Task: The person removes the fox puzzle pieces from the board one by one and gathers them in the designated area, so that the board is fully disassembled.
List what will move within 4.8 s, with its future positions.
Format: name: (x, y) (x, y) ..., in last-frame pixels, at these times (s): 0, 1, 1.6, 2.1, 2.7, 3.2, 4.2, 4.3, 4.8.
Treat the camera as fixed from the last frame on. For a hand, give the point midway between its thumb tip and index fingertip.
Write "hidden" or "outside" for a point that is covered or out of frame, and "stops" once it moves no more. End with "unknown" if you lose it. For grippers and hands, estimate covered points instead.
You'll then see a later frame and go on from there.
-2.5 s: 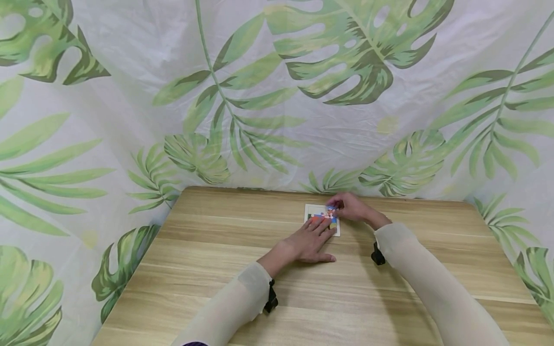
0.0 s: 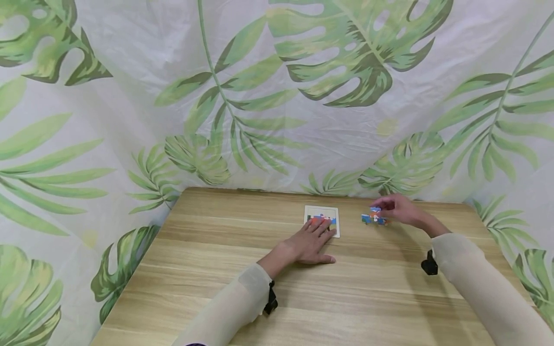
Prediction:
blue puzzle piece with fox head: (376, 212) (398, 222) stops
right hand: (362, 210) (384, 219) (386, 221) (384, 221) (385, 219) (375, 211) (340, 209) (337, 209) (318, 211)

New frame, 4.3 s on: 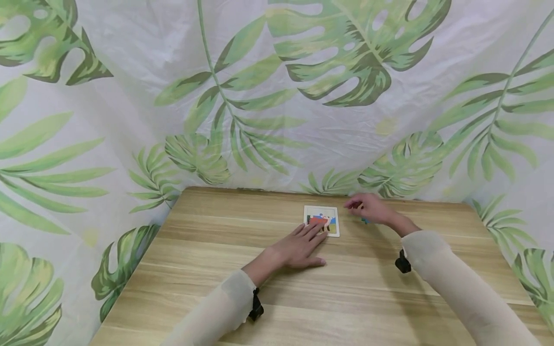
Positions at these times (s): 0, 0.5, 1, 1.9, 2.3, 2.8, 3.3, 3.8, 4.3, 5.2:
right hand: (336, 209) (317, 211) (307, 211) (302, 215) (301, 215) (302, 215) (302, 215) (302, 215) (302, 213) (316, 213)

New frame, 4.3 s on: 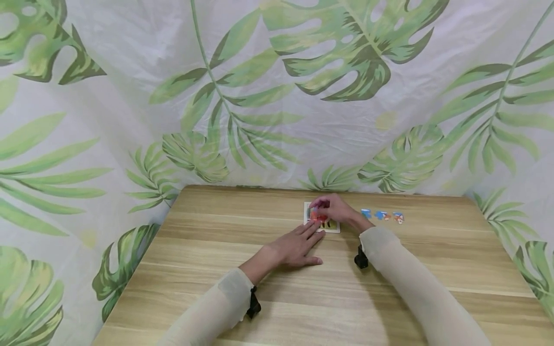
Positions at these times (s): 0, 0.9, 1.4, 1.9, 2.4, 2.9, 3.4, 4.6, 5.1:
dark green and orange puzzle piece: (314, 213) (324, 215) (338, 219) (353, 222) (364, 224) (367, 226) stops
right hand: (302, 210) (315, 210) (328, 215) (342, 217) (353, 221) (357, 223) (357, 224) (352, 220) (335, 214)

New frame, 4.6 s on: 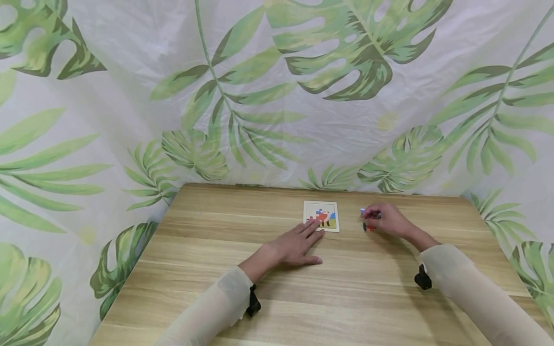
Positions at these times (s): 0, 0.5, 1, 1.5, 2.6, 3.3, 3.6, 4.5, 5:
right hand: (352, 219) (334, 213) (322, 211) (315, 210) (311, 212) (312, 213) (312, 212) (313, 207) (316, 204)

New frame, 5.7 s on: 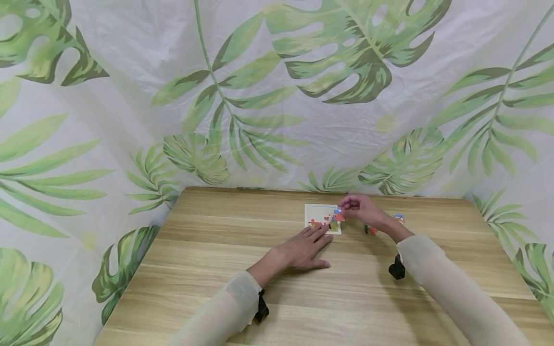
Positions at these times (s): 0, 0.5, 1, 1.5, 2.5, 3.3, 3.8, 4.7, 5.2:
orange and blue puzzle piece: (338, 215) (348, 221) (362, 226) (374, 230) (387, 231) stops
right hand: (329, 209) (338, 214) (350, 219) (364, 223) (376, 225) (375, 226) (365, 221) (334, 216) (323, 214)

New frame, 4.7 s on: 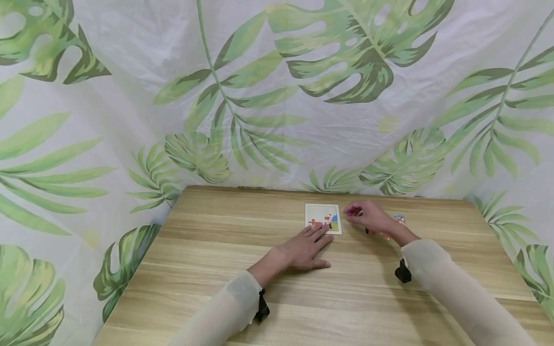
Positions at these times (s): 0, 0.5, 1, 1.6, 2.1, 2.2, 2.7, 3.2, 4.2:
white, orange and blue puzzle piece: (332, 219) (332, 219) (331, 219) (331, 218) (331, 217) (331, 217) (331, 216) (332, 217) (343, 215)
right hand: (334, 215) (324, 214) (320, 215) (320, 216) (321, 216) (321, 216) (321, 215) (322, 214) (334, 211)

